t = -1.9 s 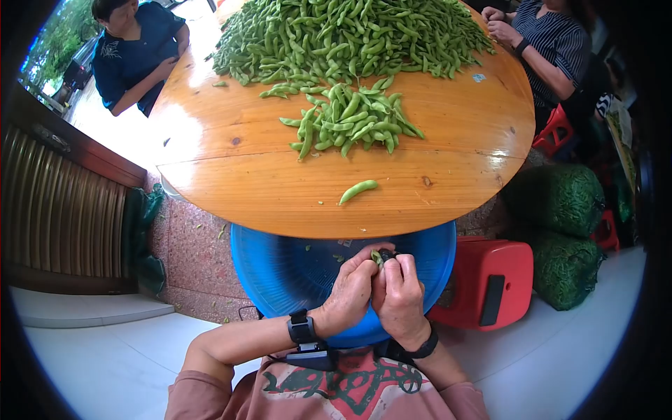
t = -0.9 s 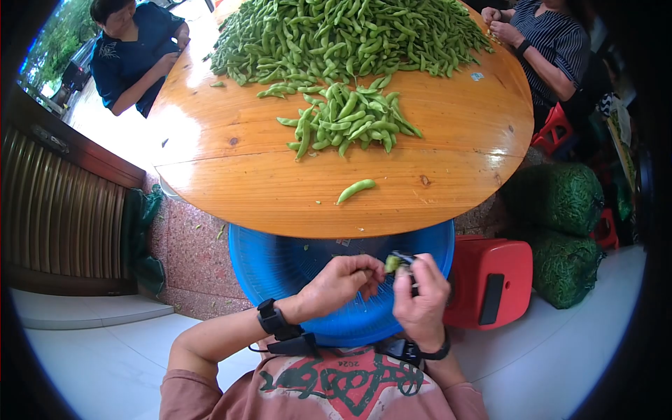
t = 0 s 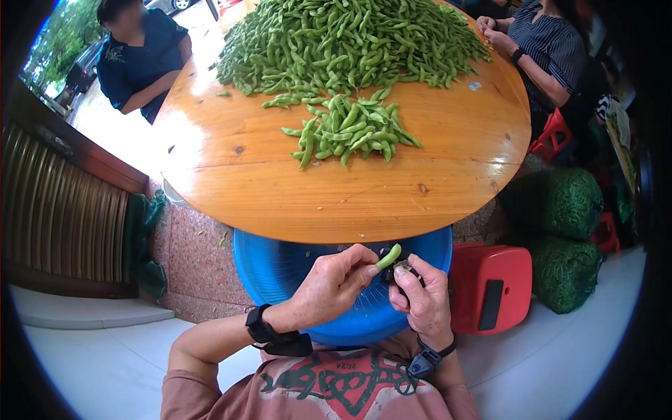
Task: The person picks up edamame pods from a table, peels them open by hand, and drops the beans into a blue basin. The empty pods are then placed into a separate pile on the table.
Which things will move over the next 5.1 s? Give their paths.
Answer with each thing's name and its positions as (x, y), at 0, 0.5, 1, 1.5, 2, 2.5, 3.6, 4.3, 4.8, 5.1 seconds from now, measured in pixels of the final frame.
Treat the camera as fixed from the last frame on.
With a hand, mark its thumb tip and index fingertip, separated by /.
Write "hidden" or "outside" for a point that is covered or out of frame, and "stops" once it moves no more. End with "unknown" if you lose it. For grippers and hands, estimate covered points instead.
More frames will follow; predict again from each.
small black shelling tool: (399, 273) (401, 281) (398, 284) (374, 265) (411, 268) (399, 274) (401, 269) (481, 273) (423, 280) (411, 278)
long curved edamame pod: (387, 258) (392, 281) (380, 276) (365, 266) (373, 262) (374, 265) (378, 261) hidden hidden hidden
bunch of edamame pods: (317, 139) (317, 139) (317, 139) (317, 139) (317, 139) (317, 139) (317, 139) (322, 140) (358, 175) (355, 176)
left hand: (374, 272)/(375, 270) (375, 279)/(376, 286) (386, 282)/(374, 281) (369, 277)/(377, 278) (366, 260)/(377, 262) (370, 266)/(375, 270) (373, 276)/(380, 276) (323, 151)/(323, 126) (343, 194)/(348, 174) (326, 177)/(325, 166)
right hand: (396, 268)/(394, 279) (405, 278)/(397, 279) (395, 289)/(396, 286) (372, 280)/(372, 272) (390, 274)/(399, 266) (389, 280)/(393, 267) (392, 273)/(400, 268) (472, 272)/(480, 272) (413, 283)/(421, 278) (399, 283)/(407, 279)

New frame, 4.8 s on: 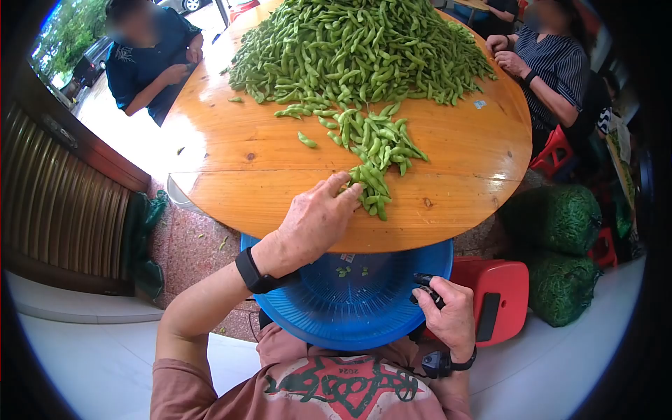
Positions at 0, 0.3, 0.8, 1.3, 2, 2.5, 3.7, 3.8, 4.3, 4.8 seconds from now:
small black shelling tool: (425, 290) (413, 288) (408, 290) (396, 285) (385, 283) (396, 288) (392, 279) (396, 281) (399, 283) (392, 283)
green edamame pod: hidden hidden (311, 206) (335, 239) (377, 268) (384, 285) (376, 271) (379, 271) (377, 278) (371, 281)
left hand: (353, 206)/(358, 186) (337, 189)/(337, 178) (316, 219)/(311, 200) (321, 248)/(312, 242) (365, 273)/(362, 272) (380, 287)/(381, 277) (375, 275)/(384, 272) (377, 275)/(385, 279) (371, 270)/(384, 280) (366, 276)/(380, 269)
right hand: (415, 293)/(423, 288) (402, 292)/(410, 288) (399, 294)/(408, 291) (390, 288)/(397, 286) (386, 278)/(381, 284) (388, 293)/(385, 295) (389, 281)/(391, 282) (390, 283)/(393, 284) stops

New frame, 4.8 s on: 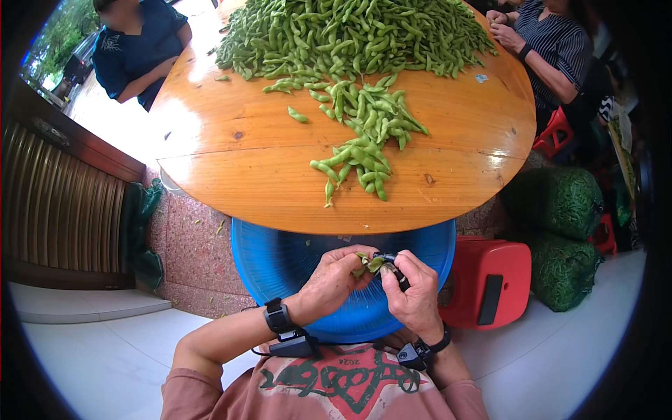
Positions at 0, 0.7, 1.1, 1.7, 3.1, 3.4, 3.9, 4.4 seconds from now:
small black shelling tool: (393, 267) (486, 274) (409, 254) (394, 260) (384, 260) (388, 261) (407, 268) (400, 272)
green edamame pod: (326, 169) (322, 173) (353, 206) (378, 251) (377, 259) (378, 259) (391, 253) (380, 263)
left hand: (365, 259)/(379, 251) (307, 175)/(317, 161) (338, 216)/(335, 207) (367, 261)/(364, 259) (372, 261)/(391, 250) (375, 263)/(396, 246) (388, 264)/(386, 263) (378, 266)/(376, 284)
right hand: (387, 270)/(393, 271) (485, 280)/(485, 270) (403, 258)/(406, 266) (387, 264)/(388, 272) (381, 270)/(383, 265) (386, 268)/(387, 263) (398, 268)/(401, 271) (388, 274)/(392, 279)

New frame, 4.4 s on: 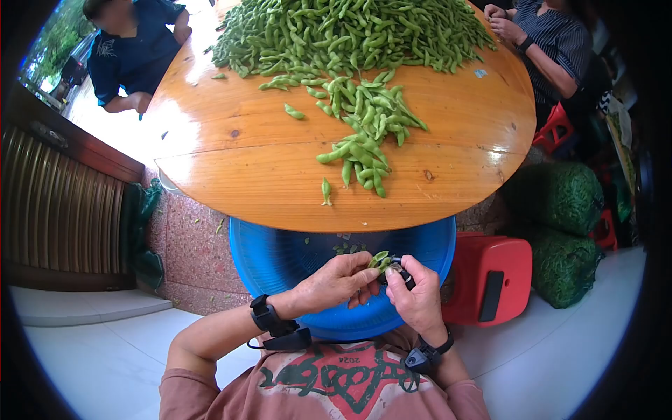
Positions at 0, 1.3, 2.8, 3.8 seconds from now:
small black shelling tool: (400, 270) (394, 263) (486, 284) (394, 267)
short edamame pod: (326, 189) (376, 256) (465, 288) hidden
green edamame pod: (378, 186) (378, 186) (377, 176) (377, 269)
left hand: (378, 264)/(376, 282) (370, 269)/(369, 259) (366, 204)/(386, 184) (373, 278)/(367, 282)
right hand: (387, 272)/(392, 277) (390, 266)/(385, 273) (482, 288)/(483, 283) (391, 273)/(389, 276)

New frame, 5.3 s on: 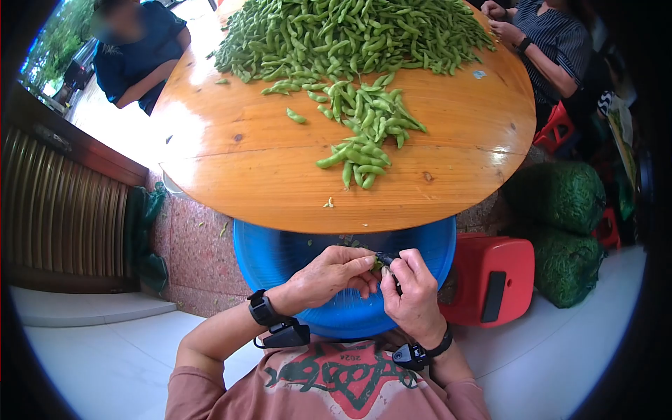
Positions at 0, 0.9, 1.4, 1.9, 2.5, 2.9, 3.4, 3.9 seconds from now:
small black shelling tool: (388, 266) (387, 263) (477, 282) (455, 266) (391, 263) (396, 271) (394, 277) (389, 267)
green edamame pod: (377, 265) (373, 262) (462, 281) hidden hidden hidden hidden hidden
green edamame pod: (331, 161) (331, 161) (331, 161) (331, 157) (381, 250) (382, 264) (377, 270) (373, 264)
left hand: (372, 255)/(384, 270) (371, 266)/(390, 255) (360, 278)/(376, 272) (325, 174)/(320, 163) (374, 262)/(365, 262) (374, 277)/(365, 284) (383, 279)/(369, 269) (366, 262)/(382, 252)
right hand: (387, 272)/(389, 266) (383, 268)/(384, 262) (477, 286)/(476, 282) (455, 270)/(454, 264) (389, 260)/(384, 271) (390, 270)/(388, 279) (386, 282)/(388, 277) (384, 269)/(388, 266)

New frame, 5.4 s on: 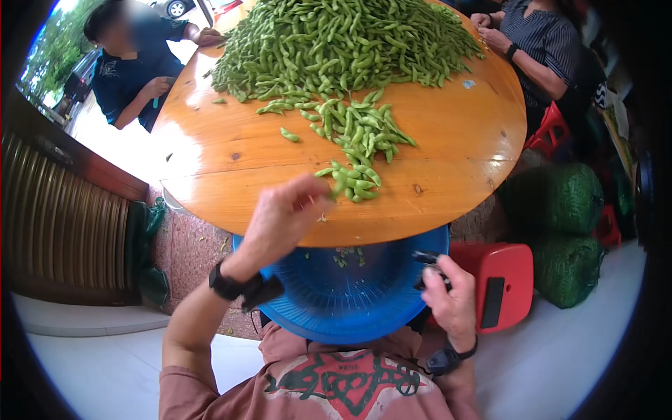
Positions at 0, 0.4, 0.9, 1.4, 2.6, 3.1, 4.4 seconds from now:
small black shelling tool: (429, 269) (381, 268) (388, 279) (386, 283) (372, 261) (381, 272) (365, 271)
green edamame pod: (335, 192) (375, 257) (376, 272) (369, 277) (359, 258) (359, 269) (357, 274)
left hand: (322, 199)/(317, 187) (367, 272)/(361, 272) (366, 285)/(360, 285) (373, 290)/(371, 272) (356, 262)/(370, 252) (355, 269)/(364, 275) (364, 277)/(370, 281)
right hand: (428, 273)/(422, 273) (379, 275)/(377, 282) (387, 279)/(375, 276) (374, 290)/(373, 286) (369, 270)/(372, 264) (368, 272)/(375, 282) (362, 277)/(367, 274)

